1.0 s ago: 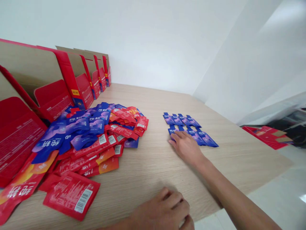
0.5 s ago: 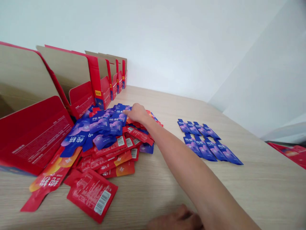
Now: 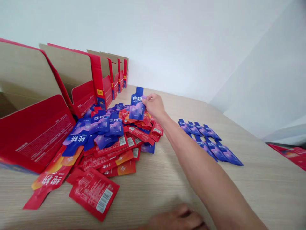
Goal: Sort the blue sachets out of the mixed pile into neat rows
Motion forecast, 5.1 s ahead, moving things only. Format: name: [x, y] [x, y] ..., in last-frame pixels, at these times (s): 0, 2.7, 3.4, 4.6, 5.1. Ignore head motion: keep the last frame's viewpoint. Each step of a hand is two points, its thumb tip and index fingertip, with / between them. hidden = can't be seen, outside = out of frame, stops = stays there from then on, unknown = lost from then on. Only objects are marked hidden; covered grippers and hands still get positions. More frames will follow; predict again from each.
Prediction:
blue sachet: [115, 127] [115, 127] [120, 121] [199, 128] [198, 129]
right hand: [141, 102]/[144, 103] [124, 136]/[119, 128] [120, 132]/[126, 117] [197, 128]/[204, 130] [121, 122]/[128, 119]

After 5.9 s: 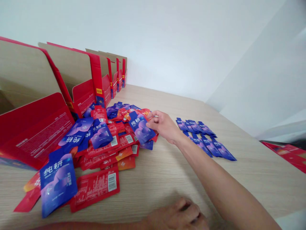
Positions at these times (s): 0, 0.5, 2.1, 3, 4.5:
blue sachet: [141, 127] [162, 157] [189, 124] stops
blue sachet: [101, 136] [101, 136] [101, 136] [91, 137] [202, 126]
left hand: outside/[197, 224] outside/[199, 226] outside/[200, 218] outside/[195, 227] [202, 223]/[196, 220]
right hand: [145, 125]/[147, 120] [160, 158]/[167, 152] [183, 122]/[188, 120] [82, 145]/[100, 122] [197, 126]/[205, 126]

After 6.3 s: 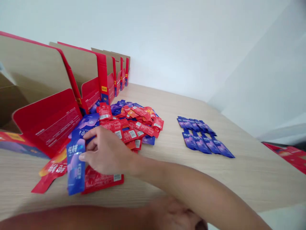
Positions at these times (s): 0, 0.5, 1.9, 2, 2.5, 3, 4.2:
blue sachet: [76, 166] [163, 164] [193, 124] stops
blue sachet: [86, 126] [86, 126] [86, 126] [86, 126] [86, 126] [83, 127] [162, 159]
blue sachet: hidden [77, 141] [77, 141] [77, 141] [77, 141] [75, 143] [154, 161]
left hand: [204, 228]/[203, 220] [204, 227]/[203, 219] [199, 218]/[196, 212] [200, 218]/[195, 212] [203, 226]/[200, 221] [196, 220]/[200, 229] [203, 225]/[201, 218]
right hand: [80, 161]/[82, 148] [163, 156]/[163, 149] [188, 123]/[196, 121] [188, 122]/[196, 121] [132, 124]/[133, 125] [85, 141]/[91, 143] [161, 162]/[168, 153]

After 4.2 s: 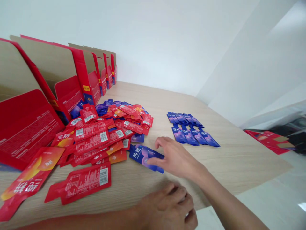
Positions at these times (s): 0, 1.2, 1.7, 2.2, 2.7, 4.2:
blue sachet: [150, 157] [207, 134] [206, 134] [210, 137] stops
blue sachet: [142, 160] [151, 158] [151, 158] [151, 158] [166, 151] [203, 134]
right hand: [149, 160]/[156, 150] [206, 136]/[212, 139] [203, 134]/[209, 135] [164, 152]/[168, 141] [169, 157]/[169, 149] [196, 143]/[203, 128]

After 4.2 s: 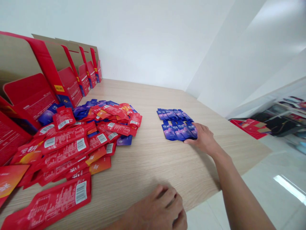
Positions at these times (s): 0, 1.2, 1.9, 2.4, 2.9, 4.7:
blue sachet: [124, 140] [126, 140] [133, 165] [176, 129] [173, 130] [173, 132]
right hand: [186, 139]/[191, 124] [133, 146]/[134, 149] [138, 174]/[140, 167] [174, 128]/[179, 129] [170, 129]/[177, 130] [122, 151]/[110, 148]

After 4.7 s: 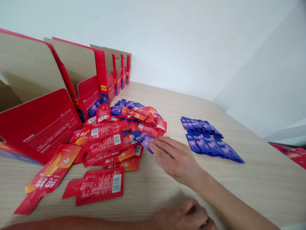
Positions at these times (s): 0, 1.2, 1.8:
blue sachet: [145, 140] [214, 143] [211, 141]
left hand: outside/[204, 224] outside outside/[211, 229]
right hand: [155, 152]/[144, 147] [207, 146]/[213, 145] [209, 142]/[215, 143]

